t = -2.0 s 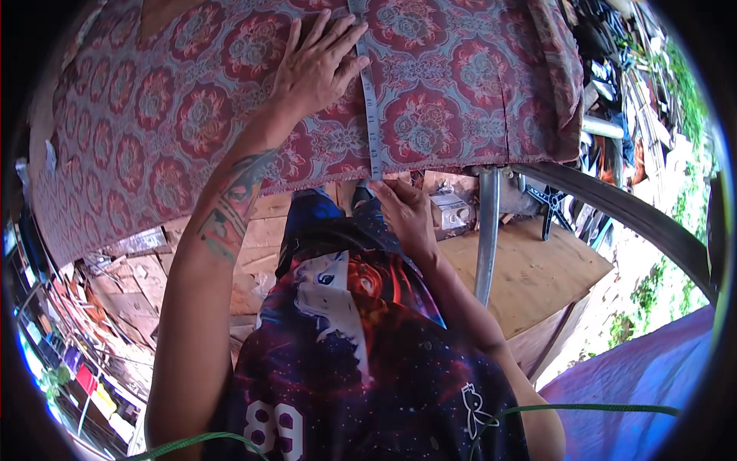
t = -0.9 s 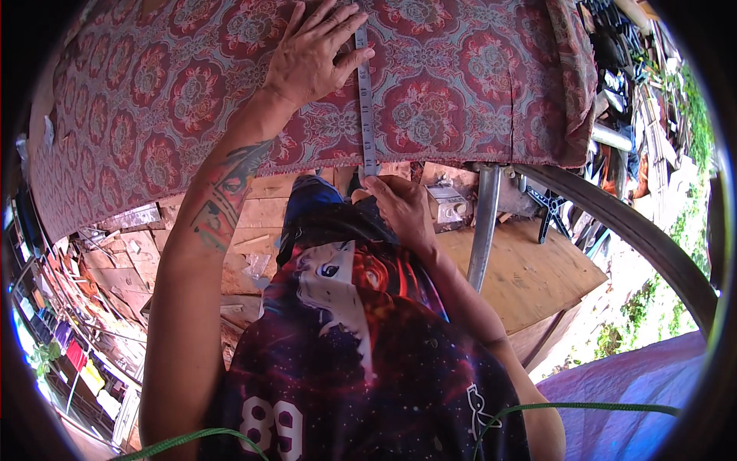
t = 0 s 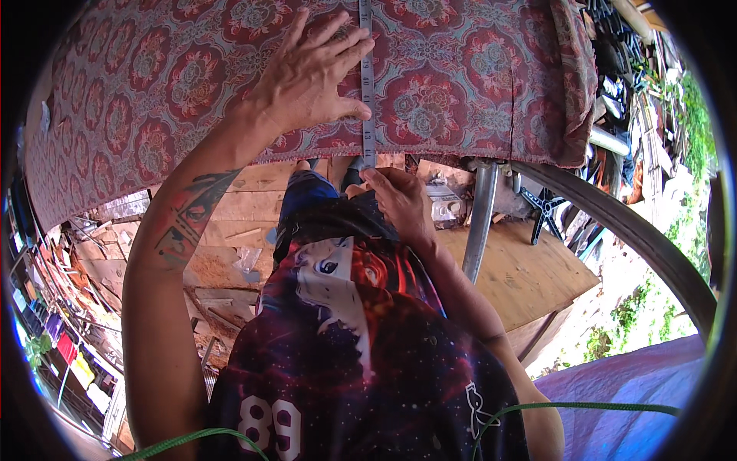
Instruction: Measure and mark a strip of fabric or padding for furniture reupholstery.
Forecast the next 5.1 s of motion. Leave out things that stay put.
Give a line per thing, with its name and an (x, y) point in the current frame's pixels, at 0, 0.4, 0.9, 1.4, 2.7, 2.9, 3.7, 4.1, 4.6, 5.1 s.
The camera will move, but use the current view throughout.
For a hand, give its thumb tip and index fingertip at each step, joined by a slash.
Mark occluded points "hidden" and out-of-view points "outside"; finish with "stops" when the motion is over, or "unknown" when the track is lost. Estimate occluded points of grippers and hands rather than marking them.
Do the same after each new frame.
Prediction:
small pink tailor's chalk: hidden hidden hidden (419, 107) (375, 121) (376, 121) (386, 105) (384, 101) (385, 108) (381, 112)
left hand: (361, 113)/(370, 37) (358, 109)/(368, 42) (357, 110)/(371, 38) (359, 115)/(370, 38) (350, 110)/(370, 41) (351, 102)/(370, 39) (362, 122)/(372, 40) (359, 125)/(368, 46) (354, 128)/(365, 46) (368, 122)/(370, 39)
right hand: (371, 174)/(364, 184) (427, 191)/(416, 185) (423, 106)/(398, 76) (431, 112)/(421, 98) (388, 135)/(382, 121) (397, 137)/(390, 124) (401, 113)/(393, 100) (397, 106)/(389, 96) (399, 113)/(393, 102) (393, 117)/(391, 108)

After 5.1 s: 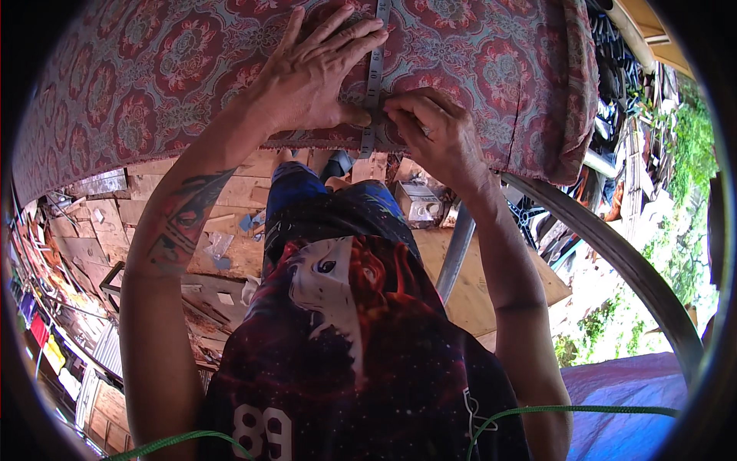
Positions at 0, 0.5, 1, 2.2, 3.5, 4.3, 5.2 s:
measuring tape: (375, 71) (376, 71) (377, 67) (377, 61) hidden (379, 47) (380, 37)
small pink tailor's chalk: (385, 108) (382, 103) (387, 94) (419, 92) (387, 68) (439, 80) (392, 54)
left hand: (369, 117)/(385, 30) (359, 109)/(388, 30) (349, 102)/(385, 30) (367, 100)/(381, 34) unknown
right hand: (396, 115)/(396, 105) (393, 110)/(394, 98) (397, 104)/(393, 93) (430, 102)/(428, 88) (402, 81)/(396, 65) (450, 89)/(447, 77) (408, 64)/(402, 51)

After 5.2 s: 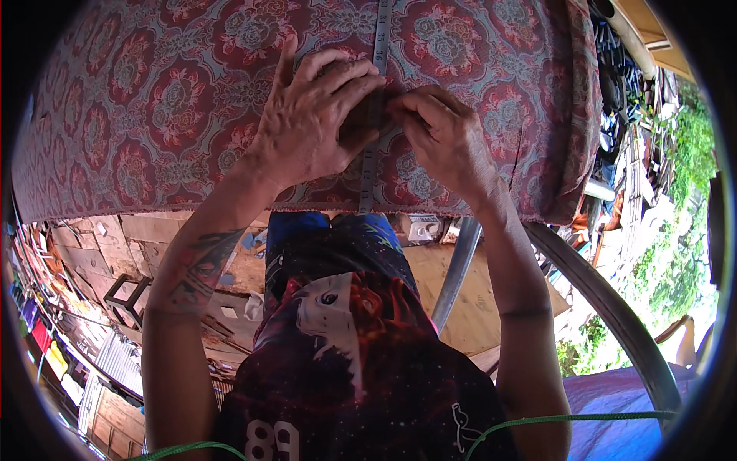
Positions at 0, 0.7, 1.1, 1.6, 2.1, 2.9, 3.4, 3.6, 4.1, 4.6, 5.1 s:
measuring tape: (378, 86) (378, 86) (377, 89) (375, 87) (379, 61) (382, 51) (382, 54) (381, 55) (381, 50) (383, 40) (383, 35)
small pink tailor's chalk: (389, 107) (389, 91) (391, 91) (445, 150) (408, 83) (394, 67) (392, 69) (425, 67) (431, 70) (405, 50) (401, 47)
left hand: (365, 125)/(378, 79) (364, 131)/(374, 77) (369, 132)/(377, 78) (376, 111)/(372, 80) (373, 109)/(381, 54) (375, 112)/(383, 80) (375, 112)/(380, 82) (375, 113)/(379, 82) (374, 113)/(379, 71) (373, 115)/(382, 72) (373, 112)/(376, 72)
right hand: (406, 118)/(400, 104) (403, 102)/(398, 88) (414, 106)/(410, 98) (457, 158)/(454, 146) (421, 89)/(420, 76) (407, 78)/(401, 61) (406, 78)/(400, 64) (436, 83)/(430, 72) (441, 77)/(440, 65) (416, 54)/(414, 43) (413, 51)/(413, 42)

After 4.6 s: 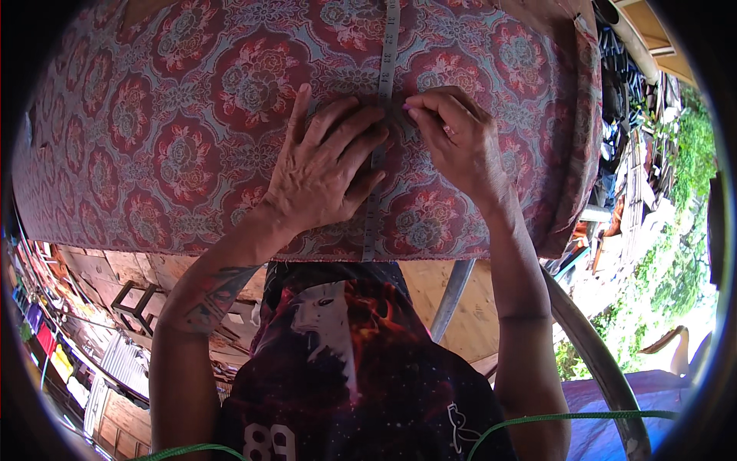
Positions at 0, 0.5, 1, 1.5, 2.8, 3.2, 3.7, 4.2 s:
measuring tape: (385, 95) (384, 92) (385, 91) (386, 92) (386, 88) (388, 85) (392, 79) (392, 78)
small pink tailor's chalk: (407, 107) (403, 104) (397, 101) (395, 101) (417, 95) (408, 81) (401, 70) (398, 71)
left hand: (374, 172)/(383, 131) (374, 170)/(377, 132) (375, 172)/(375, 139) (375, 172)/(380, 133) (376, 172)/(389, 114) (376, 175)/(387, 97) (373, 175)/(391, 91) (374, 174)/(390, 90)
right hand: (418, 112)/(416, 100) (415, 108)/(414, 99) (410, 105)/(409, 95) (406, 106)/(405, 95) (429, 101)/(427, 87) (421, 86)/(420, 75) (415, 75)/(412, 62) (412, 78)/(408, 65)

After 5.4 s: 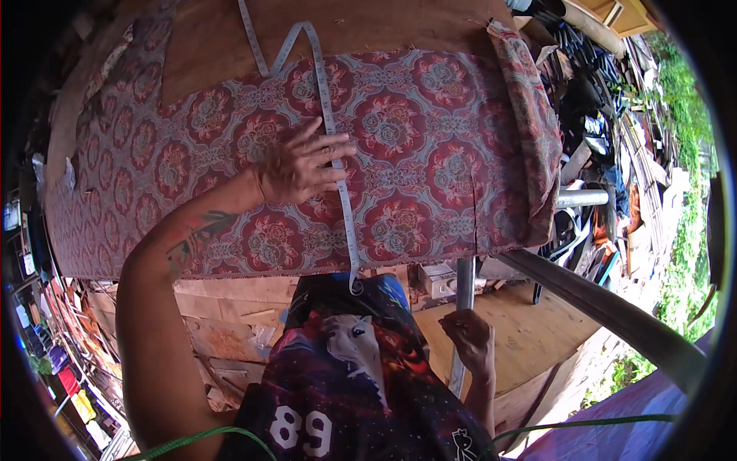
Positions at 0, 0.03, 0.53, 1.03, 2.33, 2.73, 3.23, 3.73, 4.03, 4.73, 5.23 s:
measuring tape: (327, 115) (325, 114) outside (245, 28) (245, 28) (245, 28) (245, 28) (245, 28) (245, 28) (245, 28) hidden
long white straightedge board: hidden hidden hidden hidden (49, 251) (49, 251) (49, 251) (41, 250) (49, 242) (75, 254) (92, 251)
left hand: (331, 181)/(345, 169) (333, 183)/(345, 170) (282, 104)/(281, 54) outside (100, 358)/(99, 354) (104, 349)/(106, 344) (72, 299)/(77, 301) (61, 287)/(67, 285) (63, 285)/(70, 284) (65, 268)/(69, 262) (81, 263)/(87, 261)
right hand: (443, 324)/(446, 319) (443, 327)/(445, 322) (434, 306)/(436, 300) (298, 242)/(291, 236) (115, 270)/(113, 270) (79, 258)/(83, 257) (89, 208)/(93, 198) (56, 261)/(60, 256) (56, 264)/(57, 258) (128, 293)/(114, 271) (139, 262)/(133, 235)

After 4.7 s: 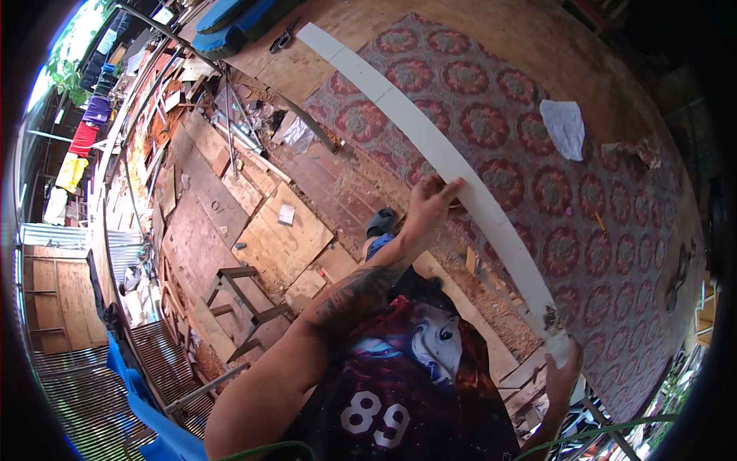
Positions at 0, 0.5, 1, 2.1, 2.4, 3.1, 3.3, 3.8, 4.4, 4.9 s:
long white straightedge board: (461, 175) (463, 199) (465, 205) (450, 192) (451, 195) (464, 204) (474, 216) (487, 232) stops
left hand: (456, 177)/(464, 178) (450, 194)/(452, 202) (317, 109)/(345, 90) (323, 109)/(342, 93) (322, 108)/(344, 93) (320, 107)/(341, 89) (316, 104)/(333, 86) (299, 89)/(319, 77) stops
right hand: (550, 360)/(574, 338) (565, 337)/(581, 314) (567, 338)/(581, 315) (567, 337)/(589, 321) (569, 335)/(587, 321) (568, 334)/(586, 319) (570, 338)/(585, 314) (576, 346)/(590, 321) stops

